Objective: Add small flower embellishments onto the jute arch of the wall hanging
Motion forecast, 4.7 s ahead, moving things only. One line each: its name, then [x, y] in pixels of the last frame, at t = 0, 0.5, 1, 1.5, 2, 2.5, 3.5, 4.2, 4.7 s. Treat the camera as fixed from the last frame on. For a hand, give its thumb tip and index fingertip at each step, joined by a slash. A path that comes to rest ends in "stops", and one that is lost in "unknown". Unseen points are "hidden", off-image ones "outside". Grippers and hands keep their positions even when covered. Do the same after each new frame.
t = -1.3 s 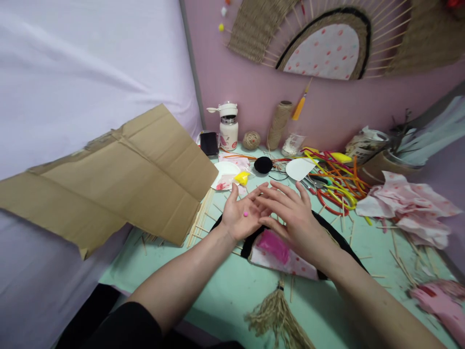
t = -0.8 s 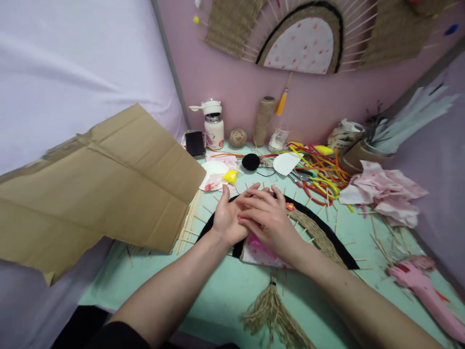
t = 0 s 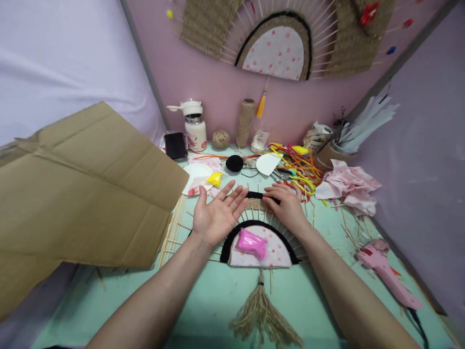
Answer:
bag of pink clay: [252, 243] [252, 243] [252, 243] [252, 243] [252, 243] [252, 243] [251, 214] [253, 215] [254, 221]
left hand: [203, 184]/[233, 180] [200, 184]/[230, 179] [201, 185]/[229, 180] [200, 184]/[228, 179] [201, 184]/[228, 181] [203, 182]/[230, 182] [255, 222]/[258, 208] [251, 218]/[258, 209] [253, 224]/[262, 219]
right hand: [265, 194]/[263, 199] [258, 192]/[257, 197] [255, 193]/[253, 197] [262, 194]/[254, 193] [262, 200]/[255, 198] [262, 199]/[255, 196] [282, 208]/[280, 202] [264, 220]/[259, 213] [265, 221]/[260, 223]

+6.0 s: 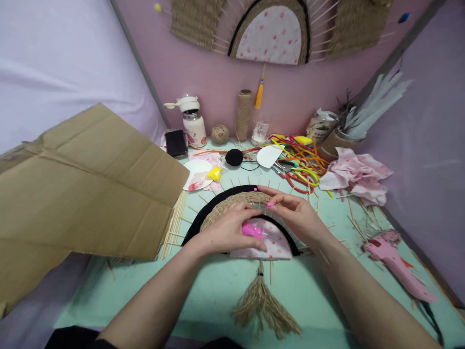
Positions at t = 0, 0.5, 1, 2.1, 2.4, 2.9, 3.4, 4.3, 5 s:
bag of pink clay: [253, 231] [250, 241] stops
small pink clay ball: [270, 205] [255, 205] [240, 203] [227, 202] [235, 206] [240, 210] [239, 209] [239, 213] hidden
left hand: [269, 249]/[269, 216] [257, 206]/[257, 208] [244, 192]/[245, 206] [226, 187]/[238, 189] [221, 184]/[245, 182] [218, 183]/[248, 183] [219, 184]/[244, 184] [217, 186]/[248, 184] [219, 186]/[253, 187]
right hand: [268, 207]/[268, 210] [266, 212]/[261, 198] [272, 201]/[267, 198] [267, 209]/[259, 207] [250, 228]/[245, 202] [242, 236]/[238, 208] [240, 236]/[235, 211] [241, 242]/[237, 212] [241, 244]/[235, 213]

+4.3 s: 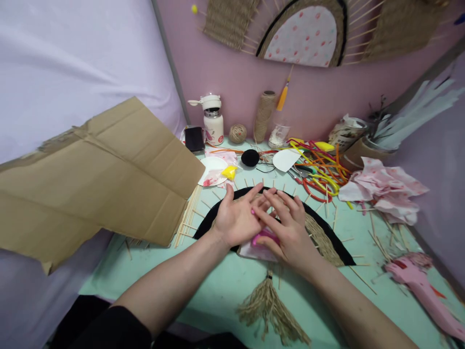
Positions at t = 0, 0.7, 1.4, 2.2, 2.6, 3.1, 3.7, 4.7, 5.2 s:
small pink clay ball: [253, 211] hidden hidden hidden hidden hidden [254, 225] [270, 191] [269, 191]
left hand: [233, 183]/[264, 184] [235, 183]/[268, 188] [233, 182]/[268, 187] [238, 186]/[271, 191] [236, 184]/[269, 186] [236, 184]/[270, 187] [239, 186]/[271, 190] [217, 174]/[242, 173] [218, 175]/[242, 174]
right hand: [253, 240]/[251, 211] [253, 242]/[249, 211] [253, 243]/[247, 216] [248, 255]/[242, 219] [247, 256]/[241, 222] [249, 252]/[244, 218] [261, 225]/[252, 219] [274, 190]/[272, 194] [272, 191]/[271, 194]

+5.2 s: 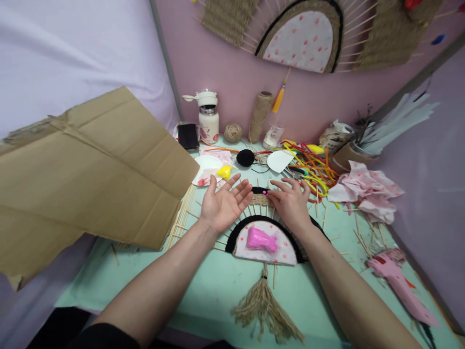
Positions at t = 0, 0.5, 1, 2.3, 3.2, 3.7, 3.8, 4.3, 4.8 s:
bag of pink clay: [262, 239] [262, 239] [262, 239] [264, 239] [257, 209] [258, 209] [258, 210] [258, 211] [265, 226]
left hand: [214, 175]/[239, 174] [215, 175]/[240, 174] [214, 175]/[239, 173] [279, 242]/[276, 212] [260, 214]/[262, 205] [256, 212]/[263, 205] [254, 213]/[264, 205] [254, 215]/[263, 206] [268, 232]/[269, 225]
right hand: [267, 192]/[266, 195] [267, 192]/[266, 196] [273, 196]/[268, 195] [290, 193]/[283, 188] [275, 213]/[270, 211] [273, 214]/[267, 212] [273, 215]/[267, 213] [272, 217]/[268, 218] [285, 208]/[285, 213]

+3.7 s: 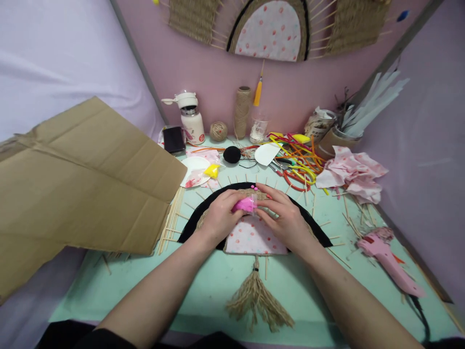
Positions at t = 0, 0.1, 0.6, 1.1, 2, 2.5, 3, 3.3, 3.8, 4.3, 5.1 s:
bag of pink clay: [246, 205] [247, 205] [246, 206] [254, 220] [250, 233] stops
small pink clay ball: hidden hidden hidden [272, 200] [244, 202] [241, 203] [238, 203] [237, 204] [225, 213] hidden hidden
left hand: [243, 208]/[249, 199] [242, 209]/[250, 200] [242, 211]/[250, 201] [256, 226]/[258, 219] [252, 204]/[242, 207] [247, 200]/[246, 192] [244, 200]/[247, 192] [233, 191]/[242, 190] [228, 188]/[243, 183] [223, 186]/[250, 187] [218, 183]/[249, 184]
right hand: [258, 207]/[253, 206] [258, 208]/[253, 207] [258, 210]/[254, 212] [268, 200]/[269, 206] [276, 198]/[273, 183] [270, 201]/[265, 193] [266, 205]/[259, 199] [261, 211]/[254, 203] [252, 221]/[244, 206] [231, 240]/[230, 209] [229, 250]/[226, 214]

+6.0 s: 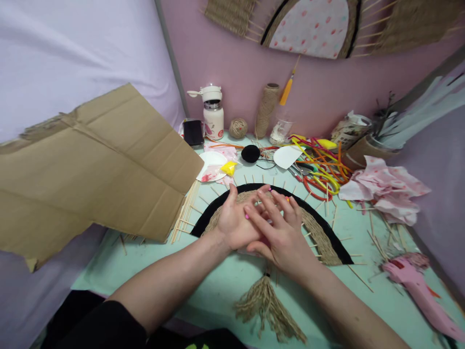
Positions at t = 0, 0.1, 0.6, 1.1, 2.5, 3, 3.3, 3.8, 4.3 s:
right hand: [243, 251]/[244, 210] [242, 259]/[239, 216] [251, 243]/[253, 205] [246, 252]/[244, 213] [251, 238]/[250, 212] [252, 240]/[248, 216] [251, 237]/[248, 213] [248, 244]/[245, 212] [249, 244]/[244, 218]

